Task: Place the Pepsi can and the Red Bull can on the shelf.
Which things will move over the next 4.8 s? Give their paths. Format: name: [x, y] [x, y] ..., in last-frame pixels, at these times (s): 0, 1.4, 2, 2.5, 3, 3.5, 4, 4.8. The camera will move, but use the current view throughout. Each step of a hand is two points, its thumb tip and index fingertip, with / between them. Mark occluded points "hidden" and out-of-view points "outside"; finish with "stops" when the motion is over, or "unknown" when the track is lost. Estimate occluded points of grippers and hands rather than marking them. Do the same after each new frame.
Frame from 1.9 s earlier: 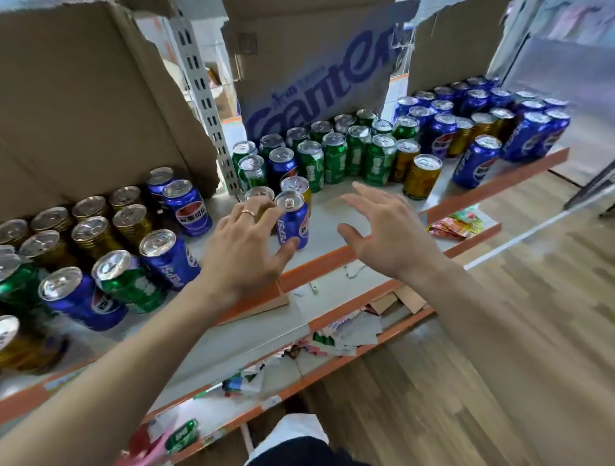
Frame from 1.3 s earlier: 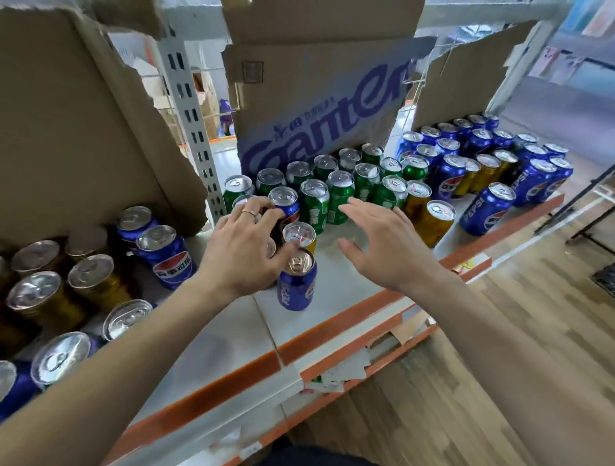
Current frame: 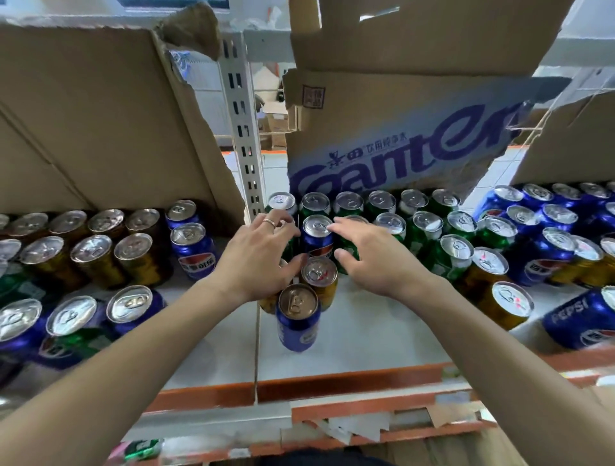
gold Red Bull can: [269, 303] [273, 278] [259, 244] [415, 253] [589, 240] outside outside [464, 236]
blue Pepsi can: [316, 237] [320, 226] [363, 242] [510, 296] outside outside outside hidden
left hand: [306, 255]/[297, 229] [284, 295]/[274, 249] [278, 263]/[269, 217] [436, 259]/[427, 215] [613, 249]/[573, 199] outside outside [491, 230]/[448, 207]
right hand: [335, 248]/[329, 218] [310, 234]/[324, 194] [355, 242]/[375, 203] [507, 286]/[542, 250] outside outside outside [500, 220]/[484, 177]

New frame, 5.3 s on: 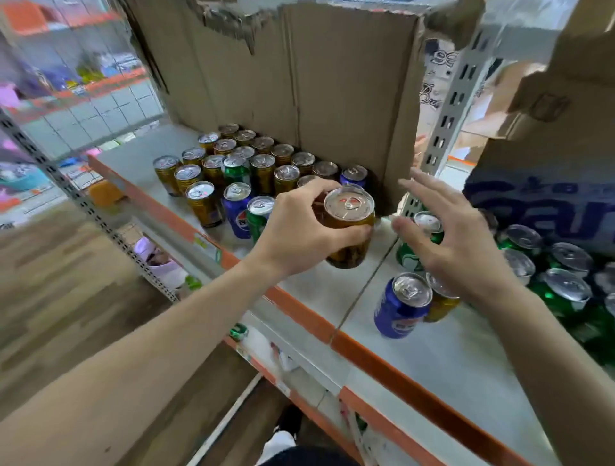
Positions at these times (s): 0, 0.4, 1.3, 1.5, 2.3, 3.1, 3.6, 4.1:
gold Red Bull can: [347, 227] [325, 244] [320, 265] stops
left hand: [370, 229]/[351, 196] [333, 262]/[324, 220] [339, 244]/[336, 212] [359, 232]/[354, 195] outside/[611, 294] outside/[614, 356] outside [598, 389]/[570, 327]
right hand: [394, 218]/[398, 178] [342, 202]/[346, 177] [359, 227]/[373, 192] [384, 231]/[399, 196] outside outside outside outside

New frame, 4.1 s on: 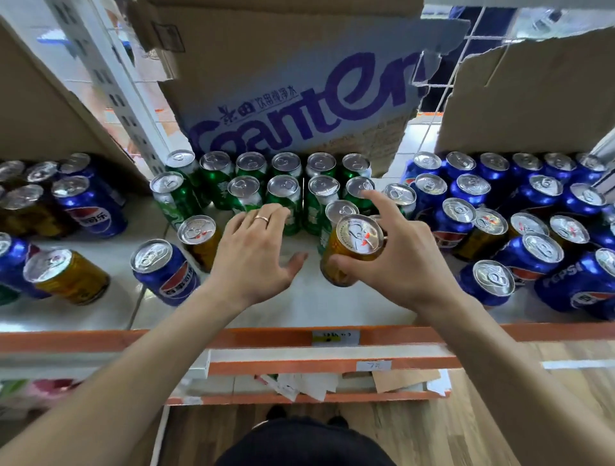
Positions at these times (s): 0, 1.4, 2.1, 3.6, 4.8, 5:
gold Red Bull can: [352, 250] [433, 263] outside [604, 260] outside outside
blue Pepsi can: [165, 272] [349, 220] [487, 230] [468, 227] hidden hidden
left hand: [302, 252]/[282, 217] [369, 239]/[363, 179] [501, 249]/[512, 192] [477, 242]/[494, 198] outside outside
right hand: [331, 262]/[363, 187] [406, 267]/[453, 217] outside [594, 267]/outside outside outside

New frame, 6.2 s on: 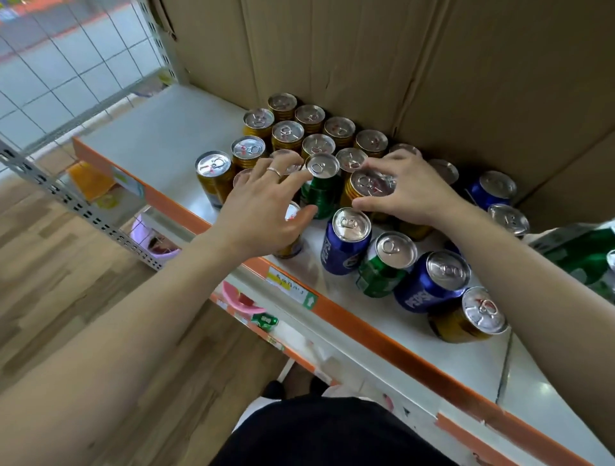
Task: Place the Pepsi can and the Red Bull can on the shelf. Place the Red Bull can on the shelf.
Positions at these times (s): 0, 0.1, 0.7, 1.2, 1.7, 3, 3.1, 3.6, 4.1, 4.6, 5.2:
gold Red Bull can: [367, 192] [367, 193] [355, 205] stops
left hand: [315, 205]/[310, 171] [315, 207]/[310, 172] [304, 207]/[307, 168] [425, 268]/[439, 218] outside outside outside outside outside unknown
right hand: [353, 205]/[360, 161] [356, 204]/[362, 160] [374, 215]/[366, 164] [499, 300]/[543, 238] outside unknown

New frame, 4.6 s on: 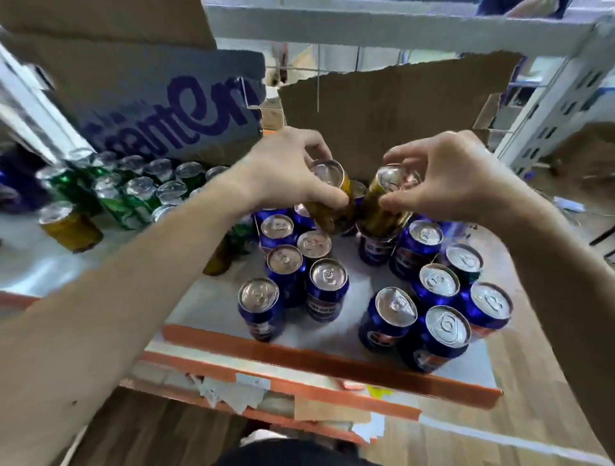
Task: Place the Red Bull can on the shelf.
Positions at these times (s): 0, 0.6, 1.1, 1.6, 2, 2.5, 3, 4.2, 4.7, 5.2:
gold Red Bull can: [330, 197] [35, 248] outside outside outside outside outside outside outside outside
gold Red Bull can: [386, 202] [110, 227] outside outside outside outside outside outside outside outside
left hand: [351, 202]/[336, 166] [37, 241]/[26, 200] outside outside outside outside outside outside outside outside
right hand: [381, 202]/[382, 161] [69, 227]/[84, 175] outside outside outside outside outside outside outside outside

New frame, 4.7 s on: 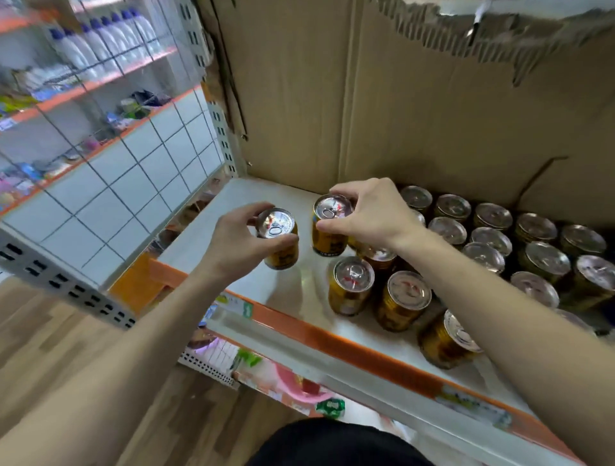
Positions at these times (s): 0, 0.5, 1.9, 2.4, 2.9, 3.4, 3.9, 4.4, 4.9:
gold Red Bull can: [331, 225] [318, 237] [331, 240] [331, 240] [331, 240] [331, 240] [331, 240] hidden hidden
blue Pepsi can: [553, 349] [553, 349] [553, 349] [553, 349] [559, 342] [560, 313] outside outside outside
green Sprite can: outside outside outside outside [611, 369] outside outside outside hidden
left hand: [292, 238]/[275, 206] [291, 246]/[273, 214] [350, 251]/[339, 212] [584, 377]/[568, 305] [586, 375]/[564, 292] [598, 335]/[576, 262] outside outside outside
right hand: [316, 225]/[330, 198] [306, 238]/[322, 223] [427, 268]/[441, 234] outside outside outside outside unknown

